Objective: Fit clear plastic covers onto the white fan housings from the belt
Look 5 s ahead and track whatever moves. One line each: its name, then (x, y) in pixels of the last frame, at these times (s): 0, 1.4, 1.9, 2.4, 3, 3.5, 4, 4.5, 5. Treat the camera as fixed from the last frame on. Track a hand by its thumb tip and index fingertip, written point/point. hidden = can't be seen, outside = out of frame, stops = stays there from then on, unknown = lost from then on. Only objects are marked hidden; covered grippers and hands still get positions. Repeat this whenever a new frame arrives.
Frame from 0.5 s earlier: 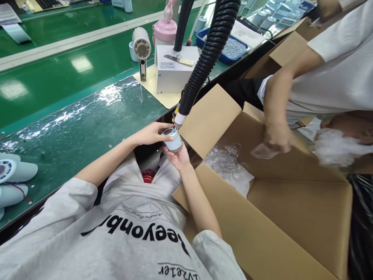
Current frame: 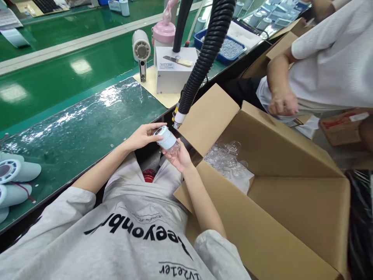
white fan housing: (166, 138) (145, 167) (153, 164) (140, 164) (131, 178) (141, 175) (142, 174) (146, 175) (146, 175)
clear plastic cover: hidden hidden hidden hidden (151, 161) (149, 170) (156, 173) stops
left hand: (165, 138)/(169, 125) (142, 159)/(148, 159) (150, 155)/(154, 158) (139, 152)/(142, 159) (138, 170)/(139, 171) (144, 188)/(147, 164) (142, 191)/(148, 160) (143, 192)/(150, 161) (143, 192)/(150, 162)

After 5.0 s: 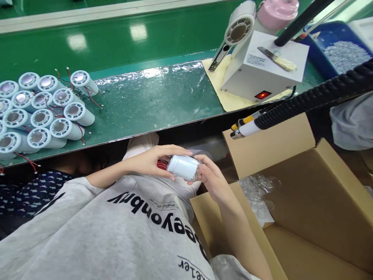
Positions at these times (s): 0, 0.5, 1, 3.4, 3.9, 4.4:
white fan housing: (183, 167) (185, 168) (185, 167) (182, 27) stops
white fan housing: (66, 129) (66, 129) (66, 129) hidden (129, 128) (180, 152)
clear plastic cover: hidden hidden hidden hidden (195, 169) (190, 159)
left hand: (177, 182)/(194, 157) (178, 184)/(195, 158) (182, 181)/(194, 155) (109, 135)/(113, 116) (135, 110)/(141, 119) (185, 161)/(187, 146)
right hand: (198, 162)/(191, 161) (200, 155)/(185, 173) (194, 183)/(194, 158) unknown

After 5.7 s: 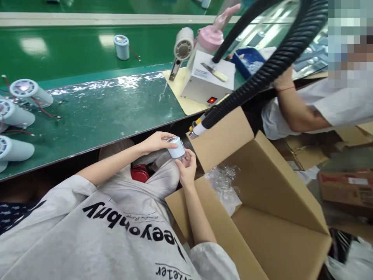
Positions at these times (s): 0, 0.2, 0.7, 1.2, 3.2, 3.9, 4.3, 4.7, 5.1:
white fan housing: (15, 149) (15, 149) (15, 149) (15, 149) (15, 149) (11, 160) (78, 168) (128, 168) (139, 165)
clear plastic cover: (182, 157) (187, 155) (192, 158) (181, 173) hidden hidden (146, 172) (151, 159) (152, 165)
left hand: (180, 149)/(179, 139) (190, 146)/(187, 140) (188, 149)/(179, 140) (176, 156)/(161, 143) outside (33, 156)/(12, 153) (65, 156)/(73, 157) (138, 168)/(140, 164) (144, 179)/(149, 157)
right hand: (174, 158)/(183, 151) (183, 155)/(189, 149) (184, 159)/(191, 149) (183, 179)/(184, 161) unknown

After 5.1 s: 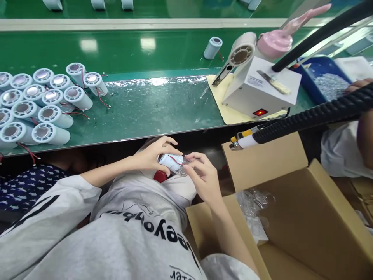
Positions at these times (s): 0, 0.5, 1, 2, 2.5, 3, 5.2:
white fan housing: (171, 162) (177, 165) (179, 171) (181, 174) (181, 175) (206, 158) (206, 148)
clear plastic cover: (185, 166) (192, 171) (195, 175) (194, 177) (193, 177) (206, 168) hidden
left hand: (174, 177)/(181, 157) (175, 178)/(186, 154) (174, 186)/(189, 161) (174, 188)/(192, 165) (172, 189)/(192, 165) (202, 167)/(215, 148) (209, 140)/(207, 141)
right hand: (184, 164)/(184, 173) (180, 177)/(182, 166) (183, 184)/(187, 166) (196, 168)/(187, 170) (197, 163)/(178, 173) (211, 157)/(198, 158) (269, 197)/(266, 199)

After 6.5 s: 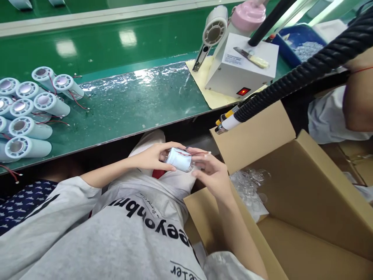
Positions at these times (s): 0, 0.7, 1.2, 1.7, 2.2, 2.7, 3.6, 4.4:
white fan housing: (179, 159) (178, 167) (179, 168) (180, 169) (180, 167) (191, 165) (186, 173) hidden
clear plastic cover: (195, 163) (191, 170) (191, 171) (191, 172) (193, 171) (202, 170) (197, 179) hidden
left hand: (177, 173)/(187, 151) (172, 183)/(190, 155) (171, 182)/(189, 159) (172, 182)/(189, 159) (172, 182)/(189, 153) (185, 178)/(201, 155) (178, 183)/(194, 158) unknown
right hand: (187, 169)/(189, 162) (183, 179)/(188, 162) (189, 171)/(188, 161) (195, 158)/(185, 167) (191, 151)/(175, 171) (208, 154)/(183, 173) (189, 182)/(187, 167) (264, 167)/(256, 171)

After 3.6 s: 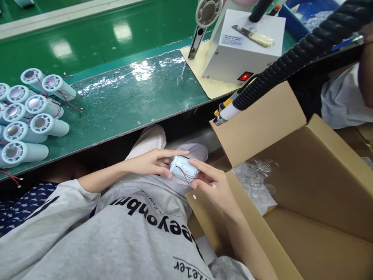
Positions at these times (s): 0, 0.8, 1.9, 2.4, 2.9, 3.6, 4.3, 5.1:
white fan housing: (184, 169) hidden (94, 46) stops
white fan housing: (58, 87) hidden (67, 82) (152, 159) (165, 157) (166, 160) (166, 162) (168, 164)
clear plastic cover: hidden (274, 166) hidden (177, 153) (179, 157) (184, 162) (183, 164) (183, 166)
right hand: (187, 178)/(184, 162) (269, 158)/(260, 162) unknown

